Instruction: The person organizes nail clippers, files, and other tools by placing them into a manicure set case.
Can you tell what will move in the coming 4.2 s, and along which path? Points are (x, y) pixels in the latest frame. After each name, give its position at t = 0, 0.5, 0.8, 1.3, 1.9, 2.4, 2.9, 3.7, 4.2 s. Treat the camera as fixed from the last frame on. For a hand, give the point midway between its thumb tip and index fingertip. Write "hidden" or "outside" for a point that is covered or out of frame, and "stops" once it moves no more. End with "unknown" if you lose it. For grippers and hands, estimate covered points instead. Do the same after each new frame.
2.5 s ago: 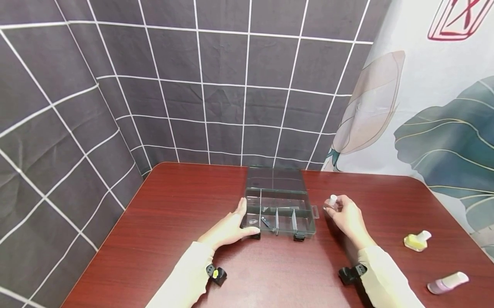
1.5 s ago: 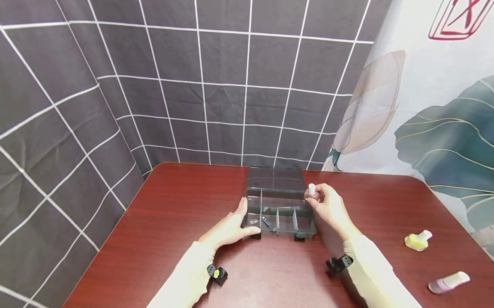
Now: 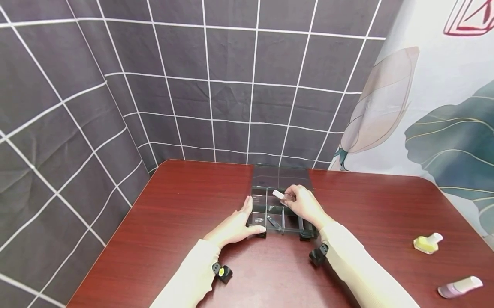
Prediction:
right hand: (288, 200) (286, 200) (289, 200) (303, 199) (319, 201) (336, 207) (356, 213) (380, 231) (390, 246)

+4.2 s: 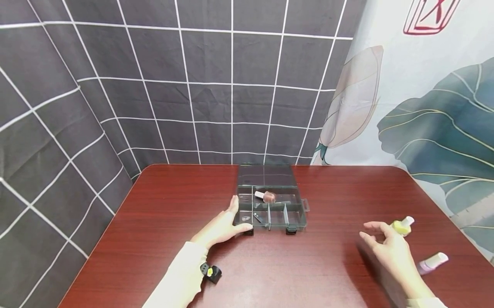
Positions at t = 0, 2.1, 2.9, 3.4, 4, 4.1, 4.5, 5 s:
purple nail polish bottle with white cap: (431, 264) (433, 267) (421, 258) (405, 241) (380, 223) (375, 220) (357, 208) (337, 198)
right hand: (368, 232) (437, 274) (422, 264) (406, 248) (381, 232) (376, 228) (358, 216) (339, 207)

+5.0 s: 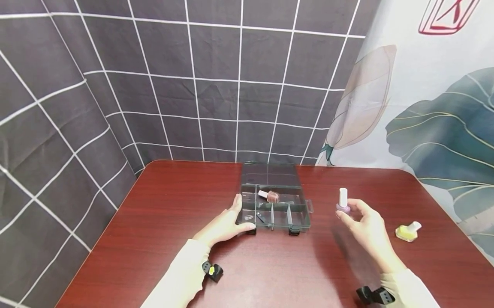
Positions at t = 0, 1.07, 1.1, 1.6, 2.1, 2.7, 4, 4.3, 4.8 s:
purple nail polish bottle with white cap: (343, 201) (306, 187) (305, 187) (286, 188) (279, 190) (273, 196) (272, 203) stops
right hand: (345, 209) (309, 195) (308, 195) (292, 194) (284, 195) (280, 199) (295, 200) (305, 199) (324, 202)

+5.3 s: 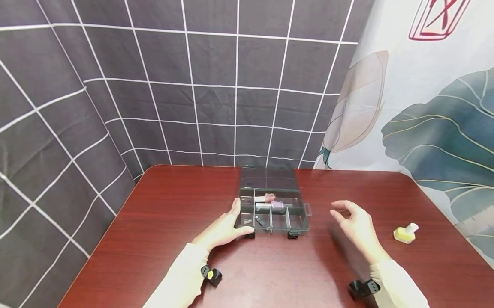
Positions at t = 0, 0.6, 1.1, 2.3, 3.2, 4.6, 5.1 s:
yellow nail polish bottle with white cap: (405, 234) (405, 234) (405, 234) (405, 234) (404, 233) (364, 206) (342, 201)
right hand: (336, 209) (352, 218) (369, 229) (422, 234) (409, 233) (363, 208) (343, 204)

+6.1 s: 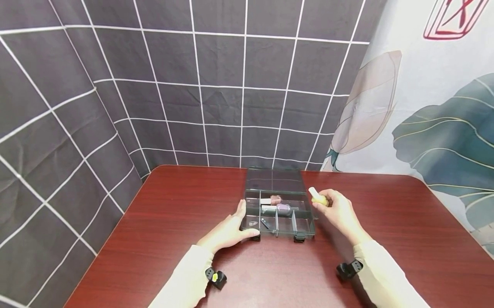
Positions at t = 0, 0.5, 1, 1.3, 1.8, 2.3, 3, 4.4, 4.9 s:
yellow nail polish bottle with white cap: (319, 198) (304, 196) (296, 200) (295, 204) stops
right hand: (321, 201) (307, 199) (300, 202) (299, 203) (307, 196) (311, 189) (314, 181) (323, 180) (320, 201)

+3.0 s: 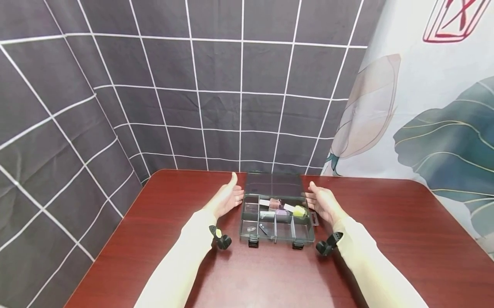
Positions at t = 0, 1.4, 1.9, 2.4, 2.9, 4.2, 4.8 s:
right hand: (313, 185) (322, 184) (318, 206) (314, 224) (311, 234) (309, 227) unknown

